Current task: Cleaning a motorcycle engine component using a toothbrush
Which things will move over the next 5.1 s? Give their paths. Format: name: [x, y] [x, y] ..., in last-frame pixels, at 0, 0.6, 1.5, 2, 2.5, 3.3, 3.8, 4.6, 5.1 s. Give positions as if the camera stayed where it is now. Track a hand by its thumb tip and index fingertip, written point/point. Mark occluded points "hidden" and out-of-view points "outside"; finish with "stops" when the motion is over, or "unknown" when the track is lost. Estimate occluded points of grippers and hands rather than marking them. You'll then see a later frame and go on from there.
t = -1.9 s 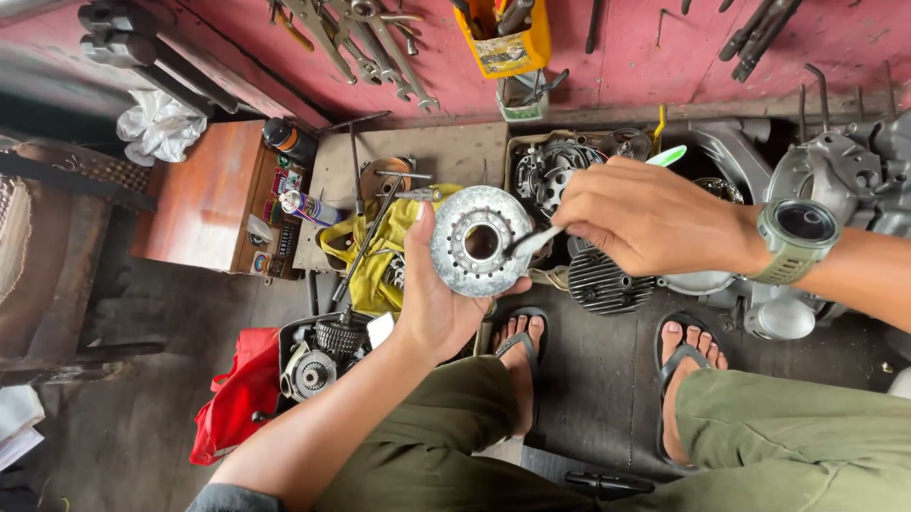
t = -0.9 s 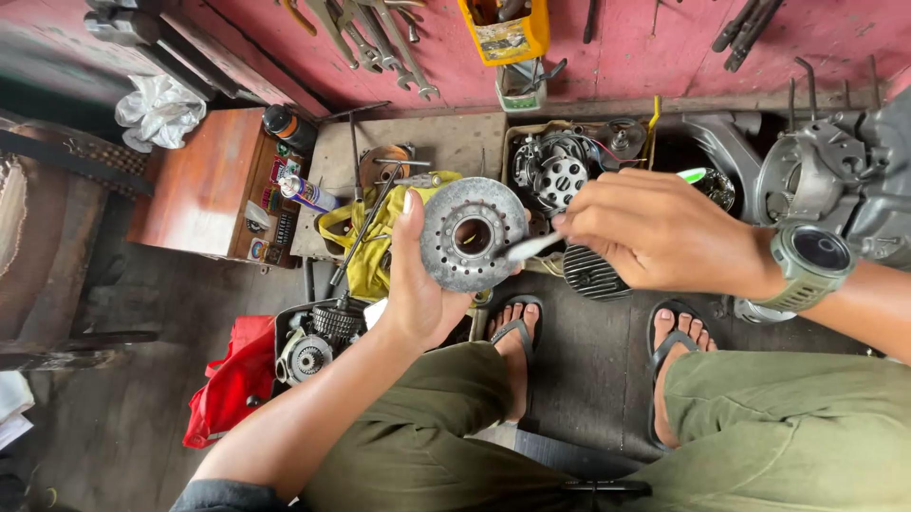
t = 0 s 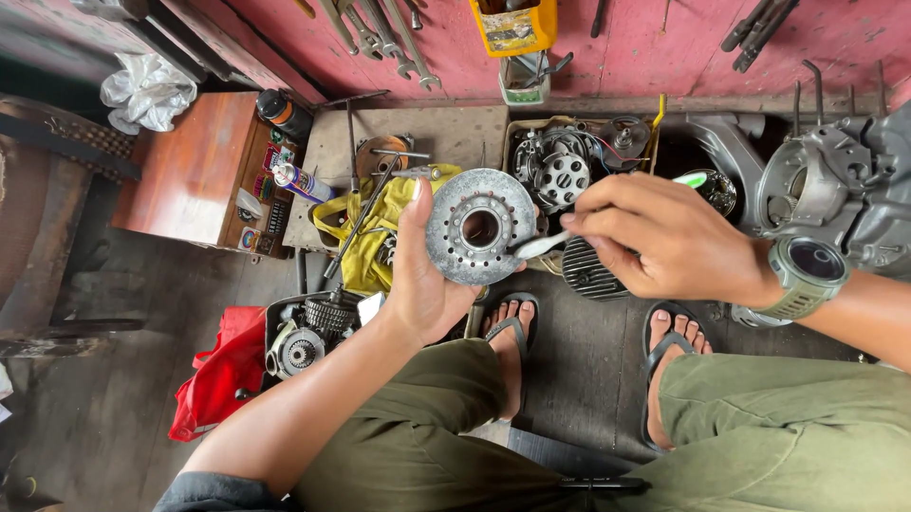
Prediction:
round metal clutch hub with gear: [480, 228] [478, 229] [480, 231] [486, 234] [486, 253] [489, 259] [482, 216] [535, 260] [533, 269]
green and white toothbrush: [564, 236] [561, 249] [574, 235] [571, 239] [571, 244] [572, 236] [576, 215] hidden hidden
left hand: [421, 184]/[495, 189] [423, 185]/[503, 192] [427, 191]/[492, 186] [435, 196]/[499, 188] [449, 237]/[502, 217] [457, 246]/[501, 231] [449, 234]/[477, 177] [536, 296]/[532, 231] [548, 298]/[531, 242]
right hand: [588, 232]/[574, 226] [587, 246]/[562, 240] [595, 228]/[581, 236] [593, 230]/[578, 238] [593, 228]/[582, 241] [589, 221]/[583, 230] [600, 216]/[581, 203] [587, 227]/[568, 221] [577, 233]/[566, 233]

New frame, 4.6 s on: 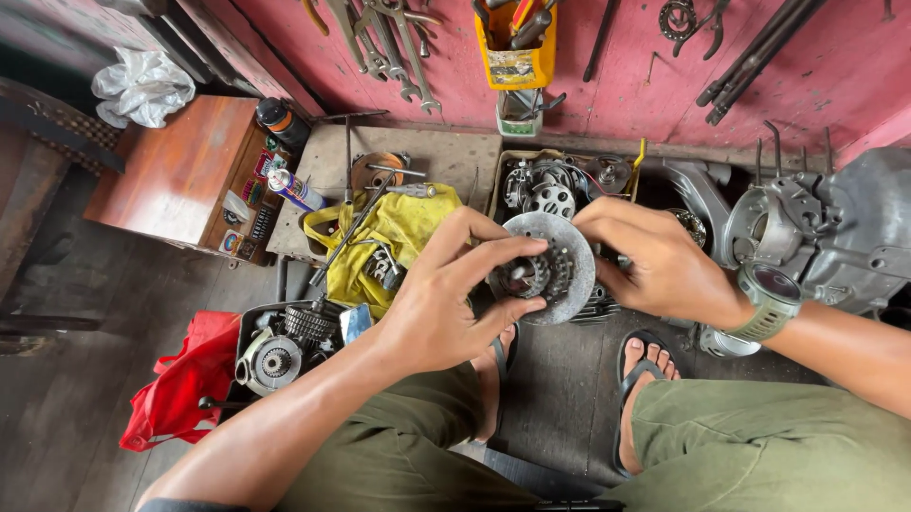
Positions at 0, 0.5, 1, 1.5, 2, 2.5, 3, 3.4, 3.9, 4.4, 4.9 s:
round metal clutch hub with gear: [541, 269] [538, 278] [532, 281] [536, 281] [543, 288] [543, 298] [547, 304] [546, 301] [550, 287] [551, 289] [545, 285]
left hand: [540, 303]/[541, 241] [549, 307]/[538, 252] [550, 310]/[531, 260] [551, 312]/[526, 259] [557, 317]/[532, 265] [560, 325]/[538, 272] [566, 332]/[543, 277] [562, 325]/[546, 272] [560, 318]/[547, 262] [563, 327]/[551, 272] [551, 313]/[545, 273]
right hand: [585, 246]/[568, 239] [573, 252]/[564, 250] [574, 263]/[544, 244] [561, 266]/[544, 244] [561, 266]/[552, 261] [559, 274]/[548, 269] [561, 308]/[544, 277] [556, 299]/[528, 260] [560, 309]/[546, 256] [554, 312]/[539, 262] [555, 292]/[546, 256]

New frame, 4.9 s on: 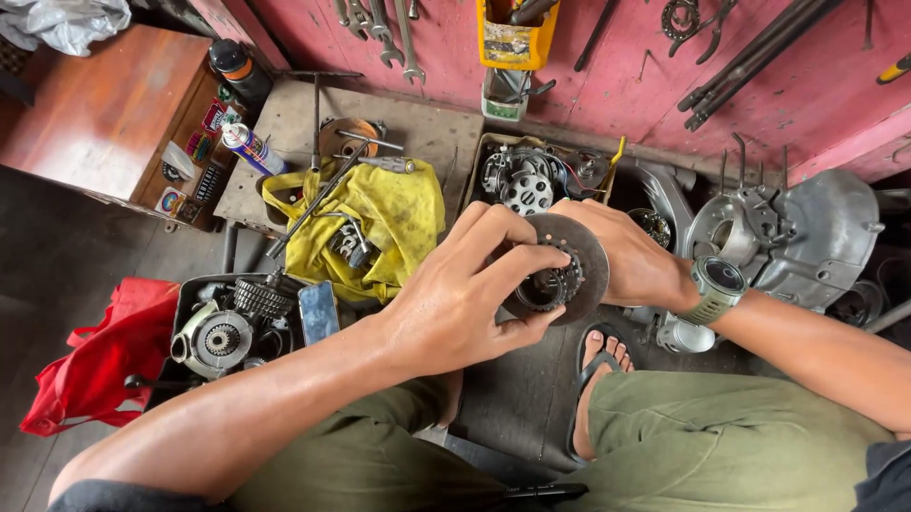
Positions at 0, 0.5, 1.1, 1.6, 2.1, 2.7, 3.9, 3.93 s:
round metal clutch hub with gear: [555, 270] [555, 271] [556, 272] [560, 274] [544, 266] [539, 269] stops
left hand: [557, 300]/[560, 258] [552, 304]/[564, 266] [552, 304]/[564, 270] [544, 312]/[569, 281] [542, 295]/[555, 247] [557, 290]/[549, 241] [553, 290]/[537, 237] [553, 290]/[537, 236]
right hand: [546, 278]/[539, 241] [546, 284]/[547, 252] [547, 268]/[540, 237] [551, 270]/[552, 268] [547, 279]/[558, 268] [545, 291]/[528, 246] [548, 284]/[528, 260] [549, 286]/[528, 259]

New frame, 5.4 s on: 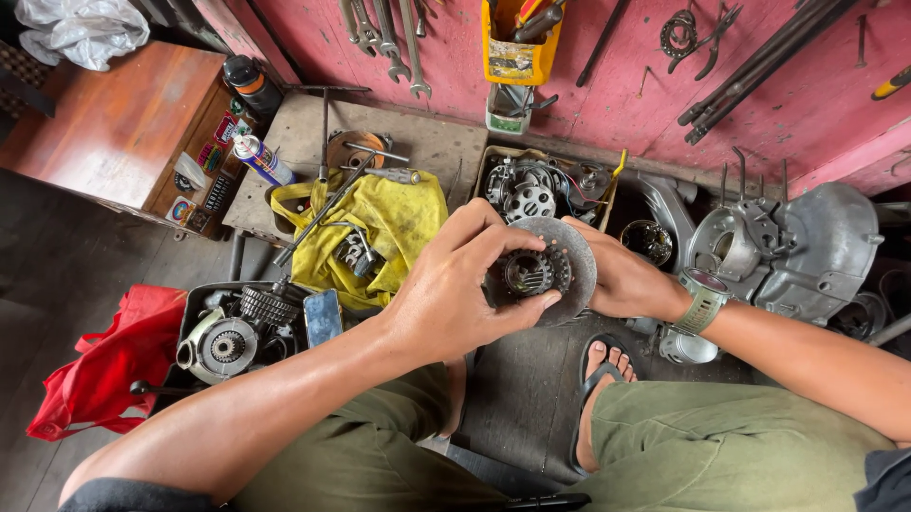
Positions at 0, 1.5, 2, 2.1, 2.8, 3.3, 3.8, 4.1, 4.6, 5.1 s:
round metal clutch hub with gear: [541, 272] [563, 263] [560, 266] [560, 268] [556, 270] [553, 266] [556, 267] [521, 239] [528, 240] [510, 222]
left hand: [553, 296]/[537, 243] [557, 298]/[558, 259] [558, 301]/[562, 260] [558, 304]/[565, 265] [553, 303]/[563, 265] [552, 297]/[556, 256] [552, 296]/[558, 251] [534, 266]/[520, 223] [554, 273]/[528, 225] [512, 253]/[497, 205]
right hand: [556, 273]/[558, 278] [565, 257]/[549, 242] [557, 275]/[537, 250] [548, 289]/[544, 261] [569, 273]/[554, 267] [565, 266]/[553, 267] [572, 270]/[539, 247] [572, 225]/[560, 222] [570, 240]/[579, 249] [598, 215]/[566, 181]

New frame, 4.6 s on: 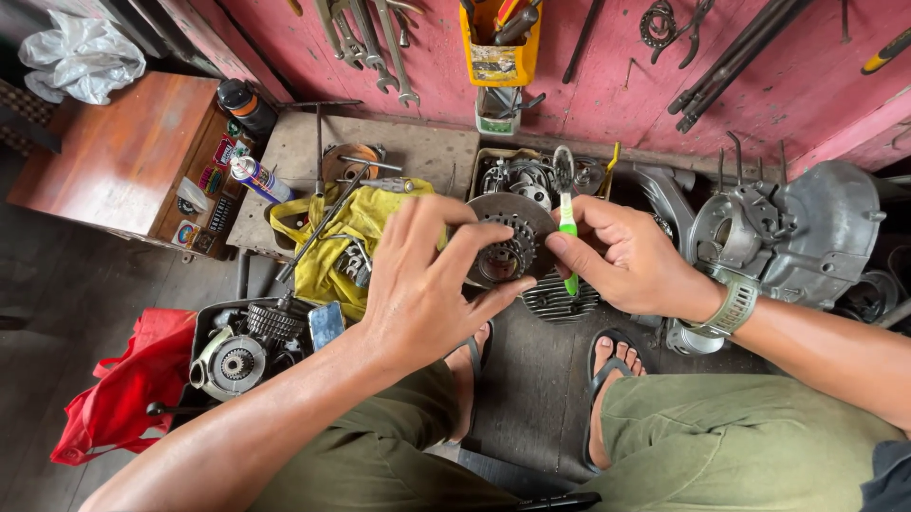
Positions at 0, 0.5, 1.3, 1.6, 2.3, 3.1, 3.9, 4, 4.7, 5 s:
round metal clutch hub with gear: [505, 245] [493, 227] [477, 216] [478, 220] [475, 218] [482, 222] [484, 229] stops
green and white toothbrush: [567, 216] [564, 203] [547, 198] [543, 200] [554, 206] [567, 207] [547, 222] [554, 214] [553, 224] [546, 231]
left hand: [534, 275]/[504, 230] [495, 257]/[480, 210] [486, 231]/[446, 184] [484, 232]/[471, 195] [486, 229]/[467, 203] [504, 245]/[467, 217] [498, 257]/[471, 213] stops
right hand: [553, 240]/[563, 249] [576, 214]/[542, 183] [565, 225]/[563, 226] [562, 228]/[556, 228] [570, 231]/[555, 202] [582, 228]/[564, 197] [562, 236]/[538, 208] [566, 235]/[549, 205] [568, 245]/[547, 219] [566, 247]/[548, 230]

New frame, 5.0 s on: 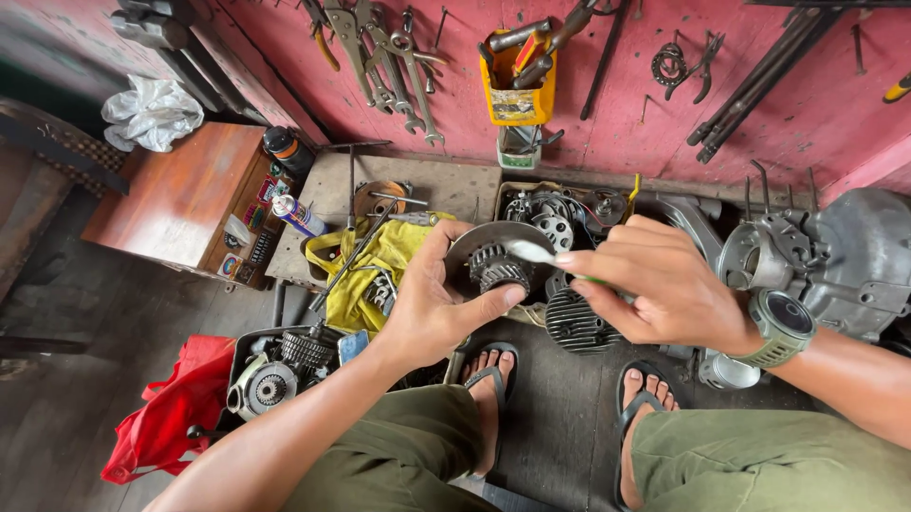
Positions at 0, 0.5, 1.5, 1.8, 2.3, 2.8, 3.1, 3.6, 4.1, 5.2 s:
green and white toothbrush: [558, 263] [570, 252] [566, 237] [556, 250] [560, 248] [559, 236] [556, 247] [552, 241] [559, 246] [564, 233]
left hand: [517, 288]/[488, 243] [514, 284]/[495, 241] [513, 287]/[495, 239] [514, 291]/[496, 242] [519, 297]/[504, 245] [517, 296]/[503, 246] [520, 297]/[509, 249] [495, 270]/[481, 239] [491, 242]/[491, 222] [499, 265]/[476, 225]
right hand: [578, 279]/[559, 263] [576, 273]/[556, 247] [586, 263]/[566, 237] [583, 272]/[564, 253] [584, 269]/[563, 250] [591, 254]/[565, 239] [587, 260]/[559, 248] [584, 260]/[554, 239] [574, 266]/[547, 231] [583, 264]/[561, 215]

